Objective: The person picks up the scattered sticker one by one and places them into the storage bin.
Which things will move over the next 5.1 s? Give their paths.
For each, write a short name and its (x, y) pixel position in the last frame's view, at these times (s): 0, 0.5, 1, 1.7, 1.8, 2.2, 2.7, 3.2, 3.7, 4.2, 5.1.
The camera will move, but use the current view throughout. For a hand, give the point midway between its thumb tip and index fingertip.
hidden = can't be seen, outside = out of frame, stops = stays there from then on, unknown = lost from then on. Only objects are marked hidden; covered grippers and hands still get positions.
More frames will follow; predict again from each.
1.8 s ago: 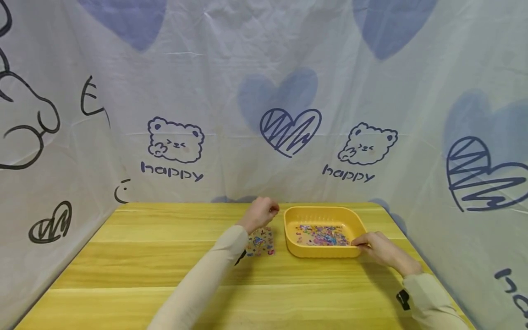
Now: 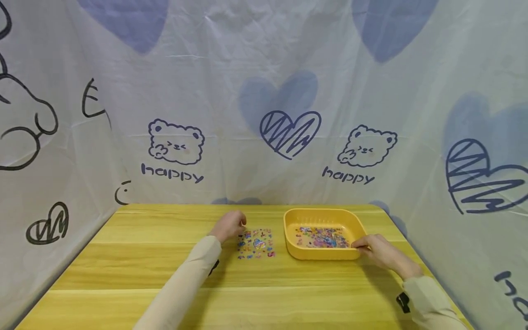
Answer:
clear colorful sticker sheet: (257, 244) (256, 243) (257, 242) (257, 238) (257, 236) (259, 223) (266, 202) (297, 200) (312, 224) (313, 234) (315, 238)
left hand: (245, 224) (244, 232) (244, 232) (243, 220) (243, 217) (246, 205) (253, 186) (278, 188) (294, 210) (295, 218) (294, 228)

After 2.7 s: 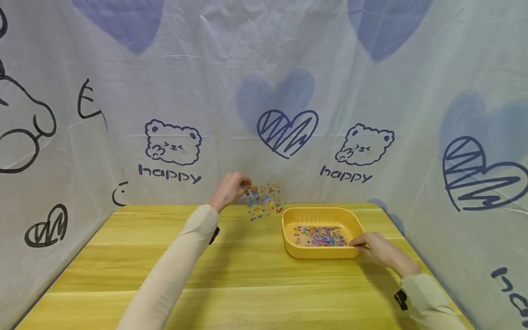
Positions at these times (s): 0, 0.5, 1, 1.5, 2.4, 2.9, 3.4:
clear colorful sticker sheet: (264, 202) (295, 200) (310, 223) (312, 233) stops
left hand: (251, 186) (276, 187) (292, 210) (294, 217) (292, 227) (292, 224) unknown

